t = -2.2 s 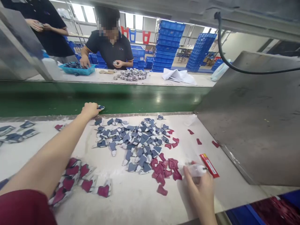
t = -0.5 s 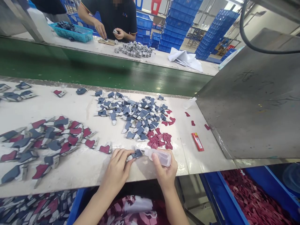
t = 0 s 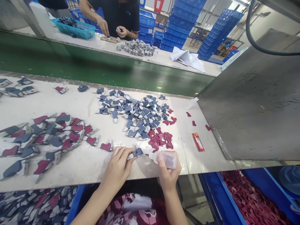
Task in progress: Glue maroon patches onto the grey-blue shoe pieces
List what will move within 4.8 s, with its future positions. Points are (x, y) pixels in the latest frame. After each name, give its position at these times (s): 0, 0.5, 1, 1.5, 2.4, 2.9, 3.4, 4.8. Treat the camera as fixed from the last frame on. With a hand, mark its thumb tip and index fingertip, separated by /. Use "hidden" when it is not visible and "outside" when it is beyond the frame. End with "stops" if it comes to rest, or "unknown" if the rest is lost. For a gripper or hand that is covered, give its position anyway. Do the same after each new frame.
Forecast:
clear plastic glue bottle: (165, 159) (158, 158) (156, 158) (161, 160) (189, 143) (188, 141) stops
grey-blue shoe piece: (137, 153) (136, 153) (137, 152) (137, 153) (135, 151) (134, 149) (133, 146) (133, 153)
maroon patch: hidden hidden hidden hidden hidden hidden (151, 143) (135, 155)
left hand: (134, 156)/(135, 153) (131, 156)/(135, 153) (132, 157)/(136, 154) (133, 156)/(136, 153) (133, 155)/(134, 151) (133, 153)/(132, 146) (133, 150)/(132, 144) (134, 158)/(133, 152)
right hand: (159, 156)/(161, 156) (151, 156)/(153, 154) (150, 157)/(152, 155) (155, 157)/(156, 157) (183, 142)/(200, 143) (157, 145)/(153, 144) (156, 144)/(156, 146) (137, 154)/(136, 148)

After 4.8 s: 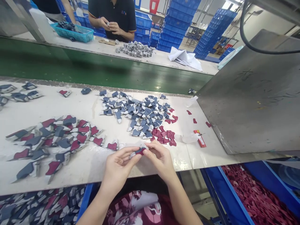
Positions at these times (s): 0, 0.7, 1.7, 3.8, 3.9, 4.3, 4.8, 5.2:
clear plastic glue bottle: (190, 138) (190, 138) (190, 138) (190, 138) (190, 138) (198, 142) (200, 150) (199, 148)
grey-blue shoe piece: (140, 151) (138, 151) (144, 163) hidden hidden hidden hidden hidden
maroon patch: (142, 153) (140, 150) (145, 160) hidden hidden hidden hidden hidden
grey-blue shoe piece: (192, 91) (192, 91) (192, 91) (192, 91) (192, 91) (158, 87) (137, 149) (137, 149)
left hand: (142, 155)/(140, 150) (139, 157)/(137, 149) (141, 161)/(146, 157) (141, 85)/(139, 82) (147, 85)/(145, 81) (154, 89)/(152, 88) (124, 150)/(127, 145) (85, 134)/(81, 134)
right hand: (144, 152)/(142, 146) (145, 149)/(141, 145) (143, 162)/(146, 156) (181, 139)/(183, 134) (182, 139)/(184, 133) (183, 140)/(197, 134) (189, 144)/(202, 141) (188, 144)/(201, 140)

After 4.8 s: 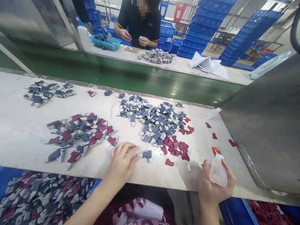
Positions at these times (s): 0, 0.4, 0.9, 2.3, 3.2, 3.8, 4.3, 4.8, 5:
clear plastic glue bottle: (218, 171) (217, 169) (217, 169) (215, 171) (178, 177) (165, 167) (166, 166) (170, 168) (172, 170)
grey-blue shoe piece: (123, 147) (123, 147) (123, 147) (131, 136) stops
maroon patch: (123, 148) (123, 148) (123, 148) (131, 135) stops
grey-blue shoe piece with maroon patch: (112, 140) (112, 140) (112, 140) (113, 127) stops
left hand: (134, 153)/(138, 148) (102, 131)/(99, 131) (111, 129)/(109, 127) (132, 143)/(133, 138) (137, 149)/(139, 156) (139, 159)/(141, 157) stops
right hand: (205, 161)/(223, 161) (204, 160)/(221, 160) (203, 160)/(219, 159) (200, 163)/(216, 161) (166, 171)/(172, 163) (158, 162)/(161, 158) (158, 160)/(161, 157) (163, 163)/(164, 160) (165, 164)/(166, 162)

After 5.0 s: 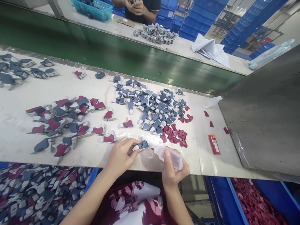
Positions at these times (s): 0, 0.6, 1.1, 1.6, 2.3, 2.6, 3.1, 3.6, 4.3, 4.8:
clear plastic glue bottle: (171, 157) (160, 156) (160, 156) (162, 157) (177, 156) (200, 145) (203, 149) stops
grey-blue shoe piece: (142, 145) (141, 146) (141, 145) (142, 146) (142, 146) (141, 144) (146, 149) (145, 149) (147, 148) (146, 147)
maroon patch: (169, 149) (169, 149) (169, 149) (169, 149) (169, 149) (169, 149) (169, 149) (168, 156) (153, 152) (148, 149)
left hand: (140, 148)/(139, 146) (138, 148)/(140, 146) (139, 148)/(140, 146) (138, 149)/(140, 146) (140, 149)/(140, 146) (140, 147)/(139, 143) (143, 153)/(144, 148) stops
right hand: (165, 152)/(166, 150) (155, 153)/(156, 148) (155, 153)/(156, 148) (158, 152)/(156, 150) (177, 151)/(173, 149) (196, 145)/(209, 149) (193, 148)/(222, 151) (164, 170)/(165, 158) (158, 152)/(158, 151) (153, 149)/(152, 149)

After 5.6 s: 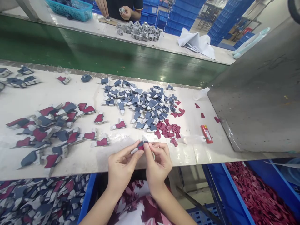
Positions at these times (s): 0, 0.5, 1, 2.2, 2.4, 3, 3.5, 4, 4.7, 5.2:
grey-blue shoe piece: (142, 145) (142, 149) (143, 153) (143, 157) (143, 160) (143, 162) (135, 157) (77, 125) stops
maroon patch: (142, 148) (145, 152) (144, 156) (145, 154) (144, 158) (144, 159) (135, 155) (77, 124) stops
grey-blue shoe piece: (120, 125) (120, 125) (120, 125) (120, 125) (120, 125) (120, 125) (120, 125) (119, 126) (123, 139) (129, 147)
maroon patch: (120, 125) (120, 125) (120, 125) (120, 125) (120, 125) (120, 125) (120, 125) (120, 125) (127, 139) (132, 147)
left hand: (142, 151)/(140, 141) (143, 153)/(141, 144) (143, 157)/(142, 148) (143, 158)/(142, 151) (143, 161)/(143, 154) (143, 159)/(145, 160) (135, 158)/(136, 155) (75, 137)/(68, 125) (126, 141)/(124, 135) (133, 148)/(131, 142)
right hand: (147, 147)/(146, 147) (148, 152)/(145, 143) (148, 154)/(146, 146) (149, 158)/(151, 153) (151, 159)/(148, 159) (148, 161)/(143, 154) (141, 156)/(137, 155) (126, 134)/(121, 119) (131, 145)/(123, 136) (138, 153)/(130, 144)

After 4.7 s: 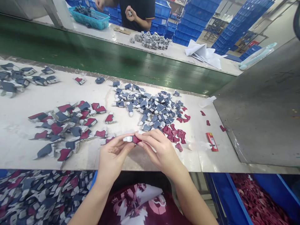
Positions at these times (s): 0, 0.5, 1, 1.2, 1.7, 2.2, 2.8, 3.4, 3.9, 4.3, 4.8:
grey-blue shoe piece: (133, 139) (139, 147) (142, 151) (142, 150) (143, 152) (145, 161) (147, 161) (148, 163) (146, 161) (142, 178) (146, 144)
maroon patch: (136, 139) (143, 147) (146, 151) (145, 149) (147, 152) (150, 165) (152, 166) (153, 163) (154, 160) (178, 158) (223, 120)
left hand: (136, 141)/(134, 135) (143, 148)/(140, 142) (142, 154)/(141, 149) (143, 152)/(141, 148) (143, 154)/(142, 151) (147, 162)/(146, 163) (147, 164)/(149, 164) (147, 163)/(149, 161) (144, 160)/(142, 157) (140, 163)/(138, 168) (140, 147)/(142, 143)
right hand: (140, 145)/(134, 136) (148, 153)/(140, 144) (150, 156)/(144, 152) (149, 155)/(143, 151) (148, 159)/(147, 155) (150, 168)/(149, 167) (151, 173)/(152, 169) (151, 171)/(149, 168) (153, 165)/(153, 164) (179, 152)/(174, 160) (224, 118)/(222, 120)

